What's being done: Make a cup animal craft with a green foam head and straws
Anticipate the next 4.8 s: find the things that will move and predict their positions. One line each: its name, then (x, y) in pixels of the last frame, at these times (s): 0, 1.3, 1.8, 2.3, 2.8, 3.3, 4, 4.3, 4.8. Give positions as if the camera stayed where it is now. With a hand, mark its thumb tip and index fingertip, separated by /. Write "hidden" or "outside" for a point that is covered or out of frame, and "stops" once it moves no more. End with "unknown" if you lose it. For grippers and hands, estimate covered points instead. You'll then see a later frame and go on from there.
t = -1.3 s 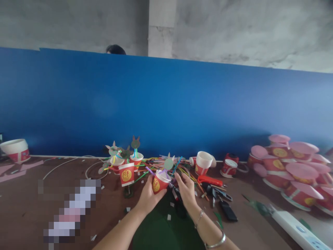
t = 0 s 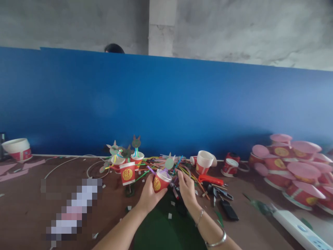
red paper cup with green foam head and straws: (162, 181) (152, 175) (152, 175) (151, 176) stops
thin white tape roll: hidden (182, 173) (182, 173) (182, 173) hidden hidden (182, 172) (172, 174) (170, 175)
left hand: (166, 187)/(159, 175) (154, 178)/(147, 177) (150, 180)/(148, 172) (150, 180)/(150, 172) (167, 194)/(170, 181) (168, 193)/(169, 180) (159, 184)/(164, 183) (163, 187)/(165, 173) (163, 185)/(165, 183)
right hand: (179, 171)/(175, 177) outside outside outside (170, 184)/(169, 187) (168, 184)/(170, 190) (182, 177)/(180, 179) (171, 180)/(169, 180) (169, 183)/(166, 182)

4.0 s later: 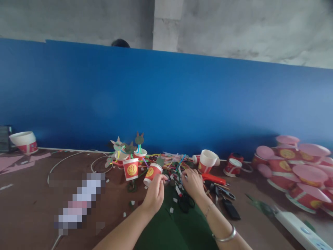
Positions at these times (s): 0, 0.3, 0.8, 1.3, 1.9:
thin white tape roll: (184, 170) (175, 171) (174, 173) (171, 174) (177, 169)
left hand: (162, 181)/(167, 180) (166, 184)/(168, 171) (166, 182)/(168, 180) (164, 181)/(165, 183) (158, 179)/(160, 182)
right hand: (185, 175)/(183, 177) (173, 177)/(171, 177) (171, 180)/(169, 180) (171, 181)/(168, 184) (180, 172)/(178, 175)

